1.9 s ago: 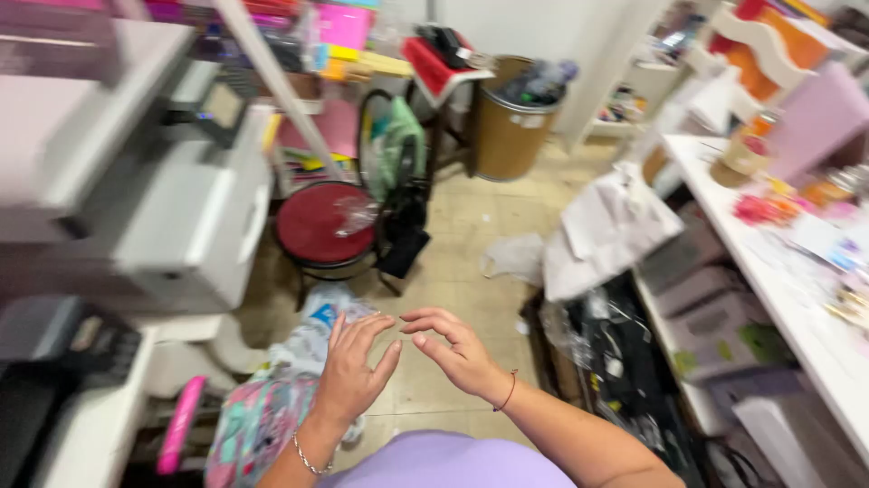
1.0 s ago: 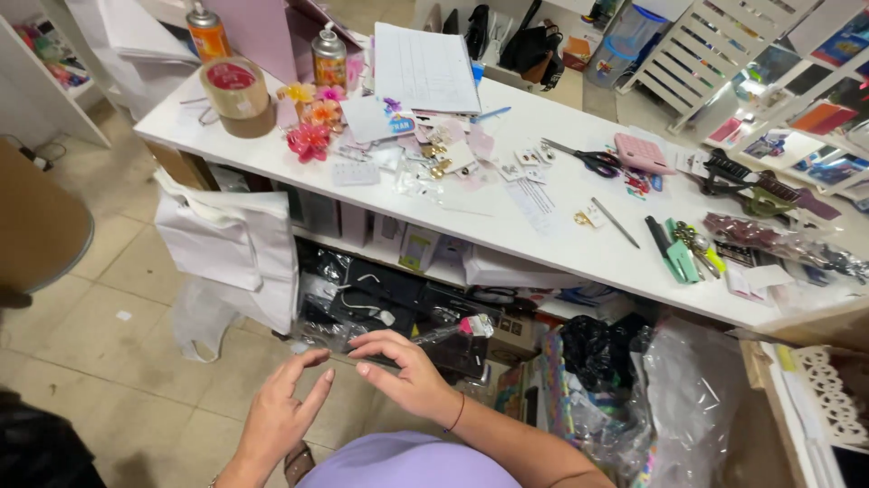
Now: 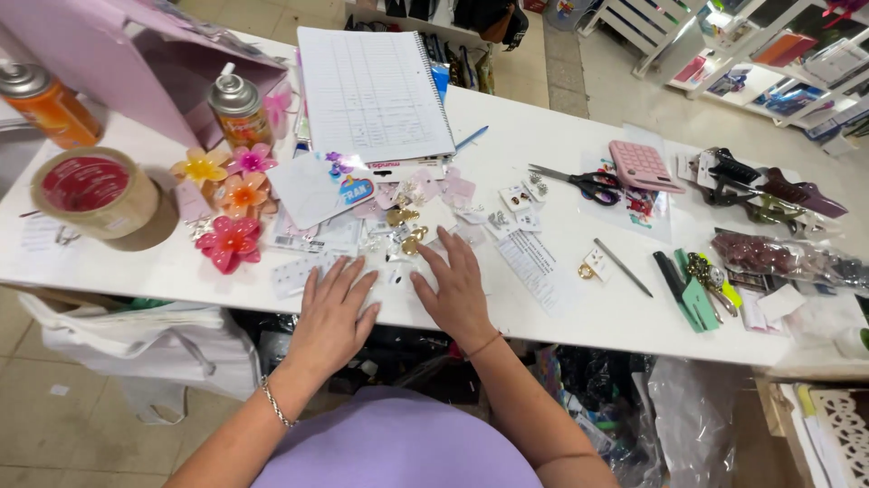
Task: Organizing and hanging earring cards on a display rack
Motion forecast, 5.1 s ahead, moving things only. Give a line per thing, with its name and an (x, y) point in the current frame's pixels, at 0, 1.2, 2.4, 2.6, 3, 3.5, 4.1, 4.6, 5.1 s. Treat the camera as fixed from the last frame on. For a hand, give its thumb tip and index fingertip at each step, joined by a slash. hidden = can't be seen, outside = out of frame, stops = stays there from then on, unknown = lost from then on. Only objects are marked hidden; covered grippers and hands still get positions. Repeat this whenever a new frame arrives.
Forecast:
white card with silver sunburst dangle earrings: (534, 188) (534, 188) (534, 188) (532, 183) (474, 193) (235, 278) outside outside outside
card with large gold earrings: (406, 228) (475, 217) (488, 234) (488, 234) (488, 234) (488, 234) hidden hidden hidden
left hand: (377, 306)/(377, 272) (430, 225)/(419, 193) (476, 221)/(474, 201) (472, 227)/(474, 210) (445, 218)/(445, 182) (195, 297)/(171, 271) outside outside outside
right hand: (412, 272)/(418, 244) (447, 236)/(455, 210) (518, 194)/(530, 197) (531, 194)/(537, 188) (493, 203)/(491, 187) (244, 298)/(234, 273) outside outside outside

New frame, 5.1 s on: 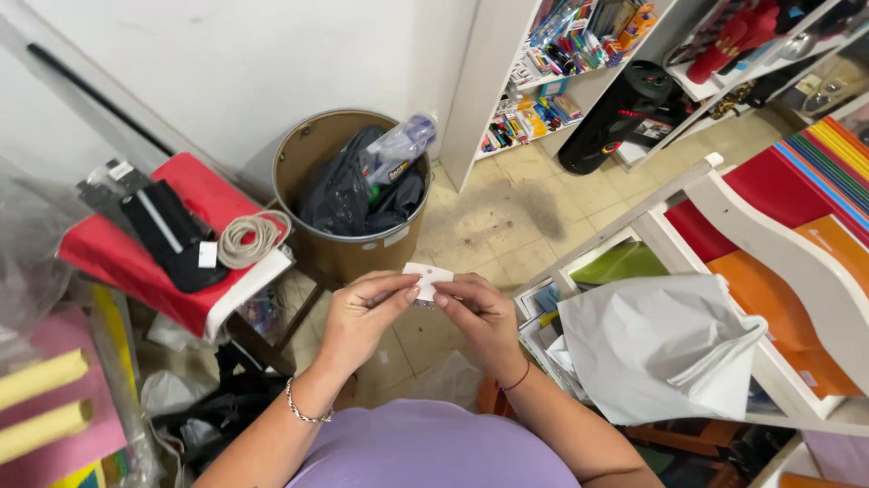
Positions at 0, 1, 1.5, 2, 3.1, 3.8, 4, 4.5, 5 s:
white card with silver sunburst dangle earrings: (426, 282) (547, 24) outside (725, 21) outside outside outside outside outside
left hand: (416, 295)/(414, 276) (538, 28)/(542, 23) outside (718, 37)/(728, 40) outside outside outside outside outside
right hand: (438, 298)/(438, 283) (552, 38)/(555, 27) outside (745, 7)/outside outside outside outside outside outside

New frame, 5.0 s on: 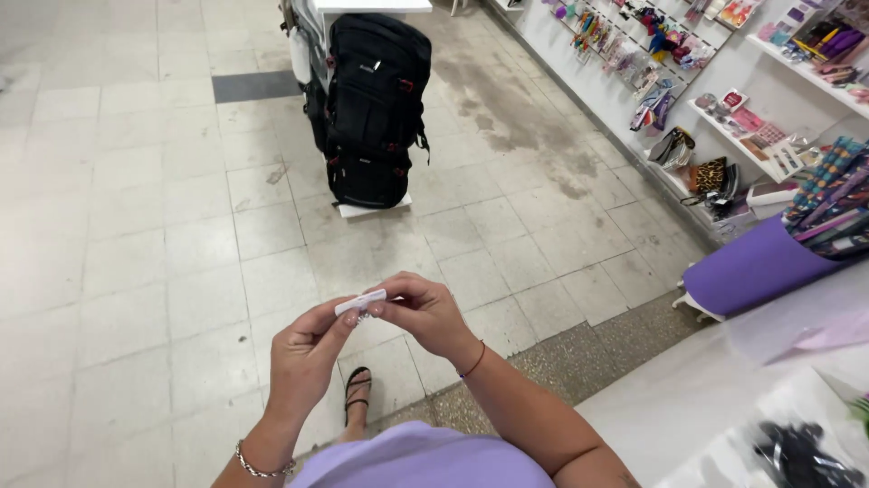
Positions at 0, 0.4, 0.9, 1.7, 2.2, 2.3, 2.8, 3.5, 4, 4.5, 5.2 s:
white card with silver sunburst dangle earrings: (361, 305) (470, 115) (569, 33) outside outside outside outside outside outside outside outside
left hand: (354, 317)/(358, 299) (462, 135)/(469, 132) (557, 50)/(564, 56) outside outside outside outside outside outside outside outside
right hand: (372, 309)/(371, 300) (472, 151)/(474, 146) (571, 62)/(568, 65) outside outside outside outside outside outside outside outside

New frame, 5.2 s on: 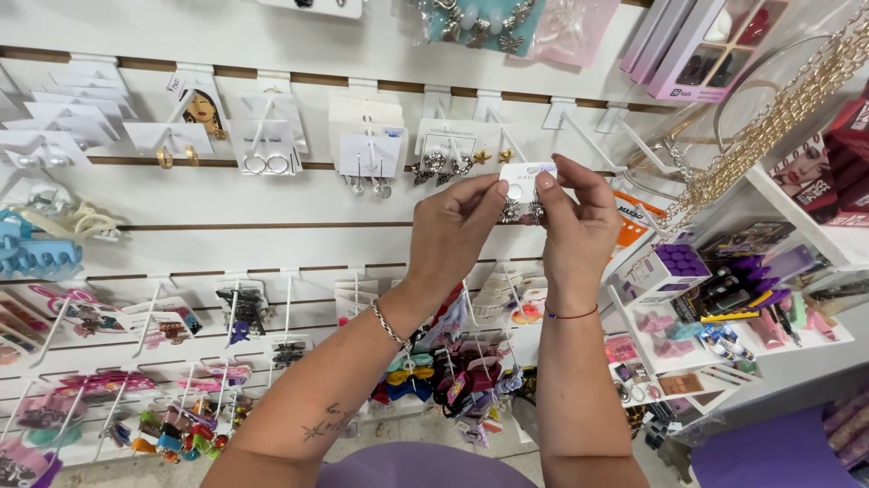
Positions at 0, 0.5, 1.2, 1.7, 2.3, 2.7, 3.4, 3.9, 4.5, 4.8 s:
white card with thin pearl drop earrings: (368, 160) (368, 160) (382, 168) (386, 178) (392, 200) (518, 203) (523, 194) stops
card with round crystal earrings: (445, 156) (445, 156) (445, 156) (445, 156) (445, 156) (445, 156) (445, 156) (445, 156) (469, 162) (476, 176)
left hand: (508, 186)/(512, 177) (451, 235)/(453, 222) (348, 166)/(342, 136) (356, 164)/(364, 151) (392, 176)/(378, 158) (453, 244)/(457, 223) (504, 253)/(507, 215) (431, 190)/(422, 148) (448, 173)/(464, 136) (489, 196)/(491, 155)
right hand: (548, 175)/(562, 163) (556, 201)/(576, 187) (403, 183)/(416, 155) (409, 183)/(414, 171) (418, 198)/(423, 180) (549, 210)/(554, 193) (546, 199)/(556, 179) (457, 231)/(460, 203) (463, 194)/(463, 183) (476, 189)/(467, 194)

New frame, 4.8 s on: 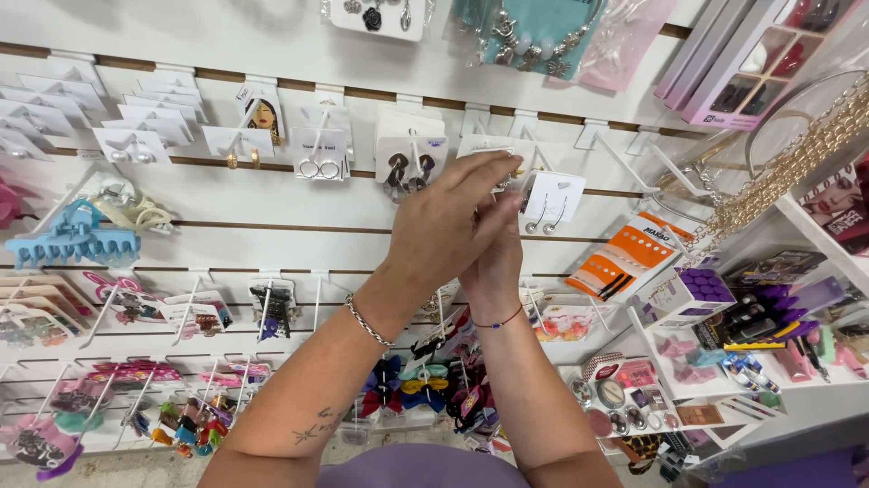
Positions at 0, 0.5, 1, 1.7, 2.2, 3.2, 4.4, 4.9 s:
card with round crystal earrings: (504, 182) (501, 188) (501, 224) (507, 245) (511, 252) (552, 266) (478, 255) (477, 250)
cream card with large dark jeweled earrings: (469, 177) (469, 177) (469, 177) (489, 169) (499, 165) (514, 202) (414, 211) (404, 189)
left hand: (516, 200)/(521, 160) (503, 168)/(508, 149) (478, 145)/(490, 121) (471, 161)/(485, 117) (463, 161)/(487, 138) (513, 169)/(513, 159) (412, 170)/(419, 159) (382, 162)/(385, 126)
right hand: (502, 195)/(492, 200) (487, 213)/(494, 202) (504, 247)/(510, 237) (509, 266)/(516, 260) (513, 269)/(521, 265) (553, 279)/(560, 272) (488, 271)/(494, 252) (486, 265)/(494, 253)

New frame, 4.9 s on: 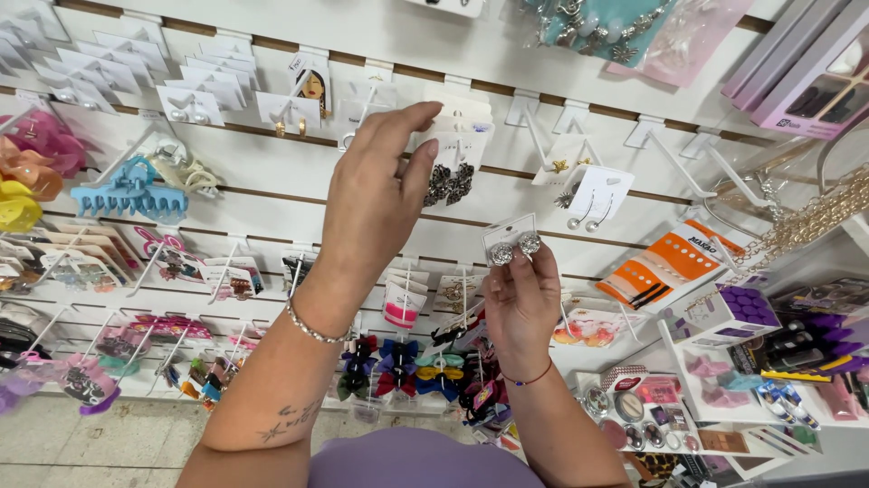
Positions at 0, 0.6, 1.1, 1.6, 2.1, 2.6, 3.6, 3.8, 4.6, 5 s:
white card with silver sunburst dangle earrings: hidden hidden hidden (575, 185) (575, 185) (575, 185) (575, 185) (575, 185) (597, 190) (593, 198)
white card with thin pearl drop earrings: (599, 197) (599, 197) (599, 197) (599, 197) (584, 195) (592, 201) (450, 168) (450, 159) (440, 162) (440, 162)
card with round crystal earrings: (512, 240) (476, 185) (476, 197) (500, 256) (552, 251) (559, 255) (420, 225) (422, 218) (545, 258) (545, 251)
left hand: (429, 143)/(436, 107) (448, 171)/(446, 167) (448, 178)/(448, 176) (486, 224)/(500, 210) (566, 198)/(571, 201) (574, 199)/(582, 206) (432, 168)/(434, 182) (430, 163)/(423, 162) (551, 200)/(564, 170) (558, 192)/(561, 189)
right hand: (519, 257)/(528, 246) (483, 208)/(511, 177) (473, 221)/(512, 187) (639, 208)/(652, 204) (617, 195)/(611, 200) (606, 193)/(601, 202) (471, 170)/(484, 147) (474, 169)/(493, 142) (610, 192)/(614, 182) (606, 191)/(602, 185)

